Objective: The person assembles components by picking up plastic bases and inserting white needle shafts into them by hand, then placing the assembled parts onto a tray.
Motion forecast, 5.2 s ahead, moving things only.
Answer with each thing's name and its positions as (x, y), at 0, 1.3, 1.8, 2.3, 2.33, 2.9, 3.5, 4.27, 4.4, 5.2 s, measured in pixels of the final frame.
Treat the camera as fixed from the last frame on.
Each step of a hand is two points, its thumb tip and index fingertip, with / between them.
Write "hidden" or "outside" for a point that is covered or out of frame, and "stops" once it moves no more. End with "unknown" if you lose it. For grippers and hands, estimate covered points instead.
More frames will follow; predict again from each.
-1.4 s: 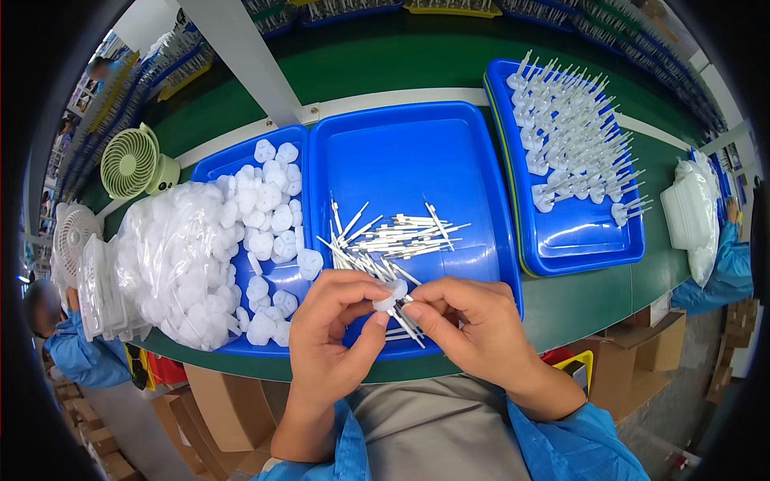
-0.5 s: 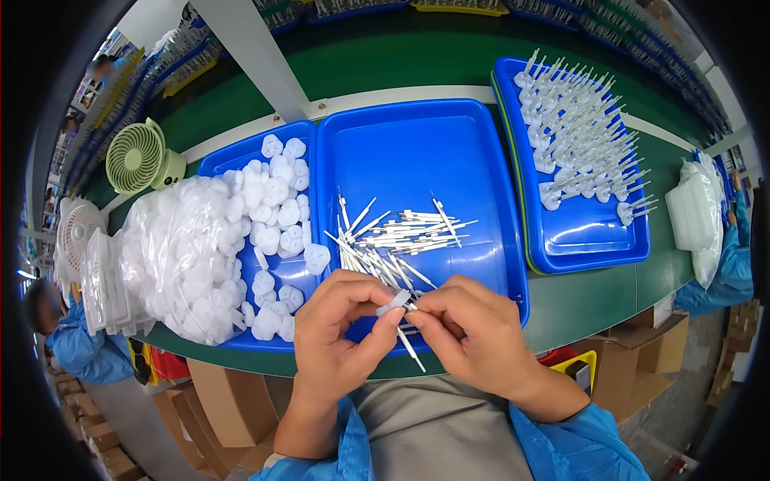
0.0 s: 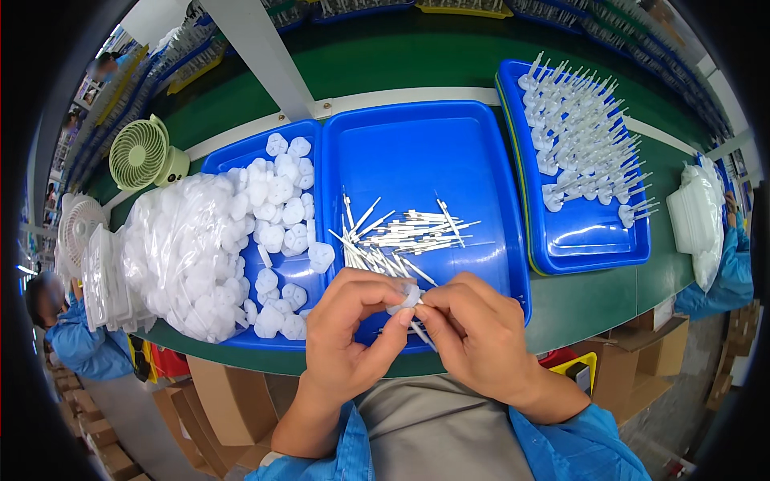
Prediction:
white plastic base with needle shafts: (405, 298) (433, 301) (611, 217) stops
white plastic base: hidden hidden (278, 253) (320, 264) (324, 266) (366, 275) (388, 284) (400, 295) (405, 294) (408, 299)
white needle shaft: hidden hidden hidden (442, 298) (440, 298) (437, 305) (424, 304) (420, 305) (422, 303) (418, 311)
left hand: (407, 312)/(396, 293) (411, 322)/(390, 275) (288, 266)/(278, 246) (303, 265)/(302, 245) (309, 269)/(309, 246) (361, 286)/(354, 255) (380, 297)/(378, 273) (401, 307)/(396, 289) (402, 307)/(398, 289) (408, 319)/(410, 287)
right hand: (419, 312)/(425, 303) (445, 314)/(440, 284) (624, 221)/(641, 196) (451, 310)/(451, 293) (450, 310)/(453, 295) (442, 313)/(444, 302) (425, 315)/(423, 294) (420, 308)/(429, 306) (422, 306)/(435, 310) (417, 319)/(421, 302)

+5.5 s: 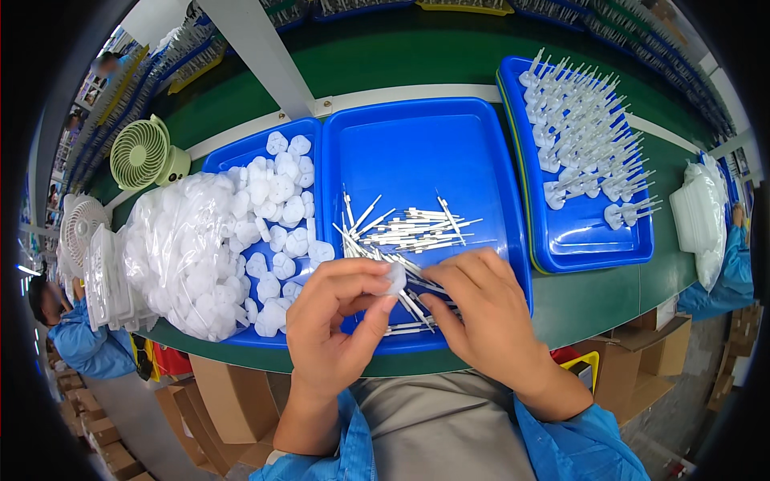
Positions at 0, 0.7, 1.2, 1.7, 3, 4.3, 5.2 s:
white plastic base: (395, 279) (391, 275) (396, 288) (398, 292) (397, 307) (403, 283) (399, 287)
white needle shaft: (416, 313) (403, 311) (413, 314) (416, 333) hidden (423, 323) (408, 327)
white needle shaft: (431, 286) (426, 294) (422, 301) (421, 304) hidden (427, 323) (414, 326)
left hand: (393, 303)/(382, 284) (378, 294)/(371, 256) (392, 303)/(388, 277) (396, 302)/(388, 288) (391, 320)/(394, 288) (389, 302)/(390, 269) (387, 307)/(389, 278)
right hand: (428, 299)/(427, 281) (427, 303)/(429, 288) (426, 306)/(418, 292) (417, 312)/(416, 298) (413, 328)/(413, 301) (440, 307)/(443, 298) (430, 312)/(429, 302)

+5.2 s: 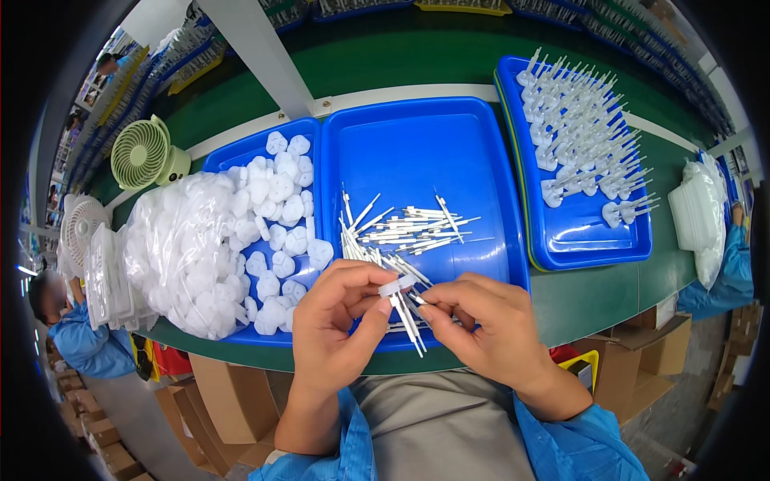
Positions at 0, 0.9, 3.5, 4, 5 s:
white plastic base: (397, 285) (389, 290) (403, 294) (588, 203) (589, 208)
white needle shaft: (427, 307) (420, 312) (423, 324) hidden hidden
left hand: (385, 305)/(387, 276) (376, 308)/(381, 281) (400, 318)/(403, 296) (293, 274)/(272, 239) (336, 284)/(330, 251)
right hand: (428, 310)/(427, 299) (418, 315)/(418, 302) (426, 316)/(426, 295) (584, 225)/(596, 194) (432, 306)/(440, 296)

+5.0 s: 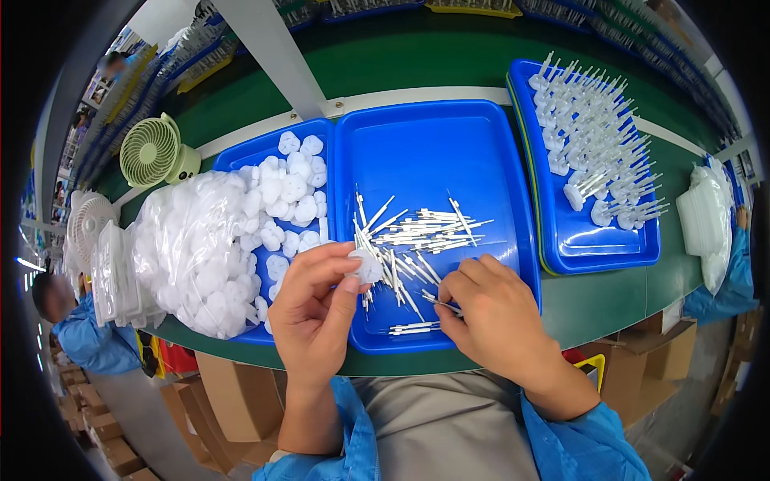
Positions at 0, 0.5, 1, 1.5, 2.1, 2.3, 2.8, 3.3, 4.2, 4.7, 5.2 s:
white plastic base: (365, 267) (400, 282) (401, 278) (400, 277) (401, 290) (400, 295) (407, 293) (405, 302) (367, 273) (381, 269) (389, 278)
white needle shaft: (443, 304) (430, 302) (433, 300) (431, 301) (423, 307) (424, 307) (426, 300) (416, 300) (396, 299) (390, 313) (407, 314)
white needle shaft: hidden hidden hidden hidden hidden hidden hidden hidden (436, 273) (425, 293) (421, 300)
left hand: (349, 285)/(345, 252) (385, 291)/(388, 267) (391, 296)/(390, 272) (387, 298)/(390, 272) (399, 308)/(399, 284) (402, 305)/(397, 287) (403, 305)/(401, 291) (412, 323)/(402, 294) (368, 288)/(356, 273) (373, 285)/(364, 252) (382, 299)/(379, 272)
right hand: (444, 308)/(452, 298) (424, 310)/(430, 294) (439, 301)/(431, 289) (429, 311)/(423, 292) (422, 309)/(421, 297) (421, 318)/(416, 307) (426, 310)/(427, 299) (420, 321)/(418, 306) (444, 286)/(450, 276) (439, 307)/(431, 287) (428, 312)/(422, 287)

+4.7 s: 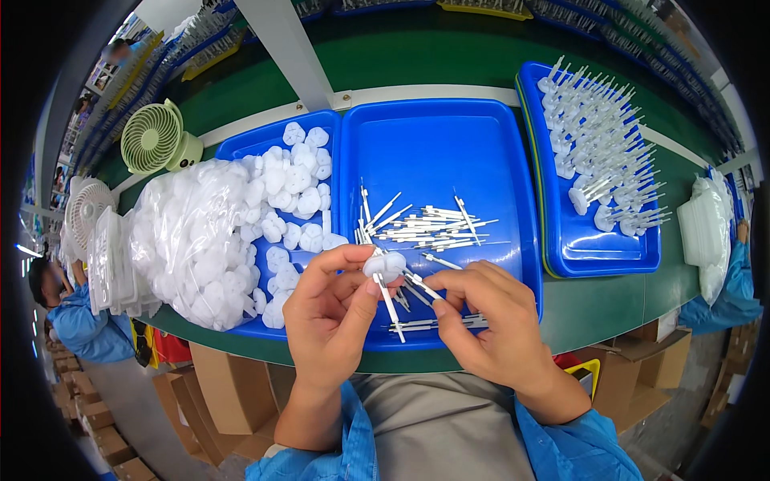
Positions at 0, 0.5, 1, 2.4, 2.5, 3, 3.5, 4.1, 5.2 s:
white plastic base: (384, 266) (392, 275) (389, 273) (393, 284) (391, 284) (392, 292) (400, 300) (408, 296) (406, 307)
white needle shaft: (391, 310) (408, 311) (404, 313) (427, 313) (426, 314) (403, 330) (409, 348) (418, 336) hidden
white needle shaft: (427, 291) (423, 298) (420, 296) (423, 306) (423, 306) (425, 310) (422, 315) (427, 305) hidden
left hand: (375, 282)/(366, 247) (383, 295)/(381, 268) (380, 295)/(377, 268) (381, 303)/(378, 281) (377, 300)/(375, 280) (375, 307)/(381, 283) (400, 313)/(392, 296) (408, 310)/(401, 293) (401, 327)/(406, 303)
right hand: (440, 306)/(434, 285) (429, 311)/(424, 285) (422, 319)/(419, 293) (430, 326)/(415, 294) (431, 327)/(417, 297) (427, 324)/(417, 302) (417, 325)/(421, 316) (419, 312)/(421, 297) (416, 331)/(418, 307)

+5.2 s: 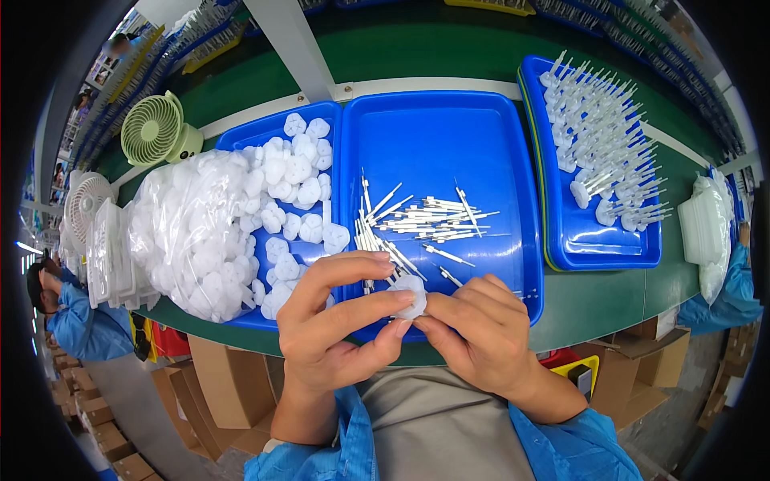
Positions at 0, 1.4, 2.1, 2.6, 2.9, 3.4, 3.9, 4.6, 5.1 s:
white plastic base: (407, 297) (376, 261) (403, 267) (405, 274) (402, 283) (404, 285) (407, 289) stops
white needle shaft: hidden (375, 309) (414, 311) (418, 311) (418, 325) (420, 326) hidden hidden hidden
white needle shaft: hidden (384, 308) (421, 311) (422, 311) hidden hidden hidden hidden hidden
white needle shaft: (449, 255) (446, 270) (434, 286) (433, 290) (425, 298) (424, 293) hidden hidden hidden
left hand: (401, 317)/(407, 292) (367, 275)/(366, 244) (389, 287)/(386, 248) (389, 291)/(394, 262) (402, 299)/(399, 277) (406, 295)/(401, 280) (418, 312)/(405, 299) (407, 311)/(406, 291) (413, 320)/(427, 299)
right hand: (416, 322)/(418, 297) (451, 277)/(459, 268) (434, 291)/(436, 273) (432, 300)/(433, 291) (421, 308)/(429, 297) (423, 298)/(430, 298) (426, 305)/(428, 290) (424, 313)/(427, 296) (424, 322)/(427, 304)

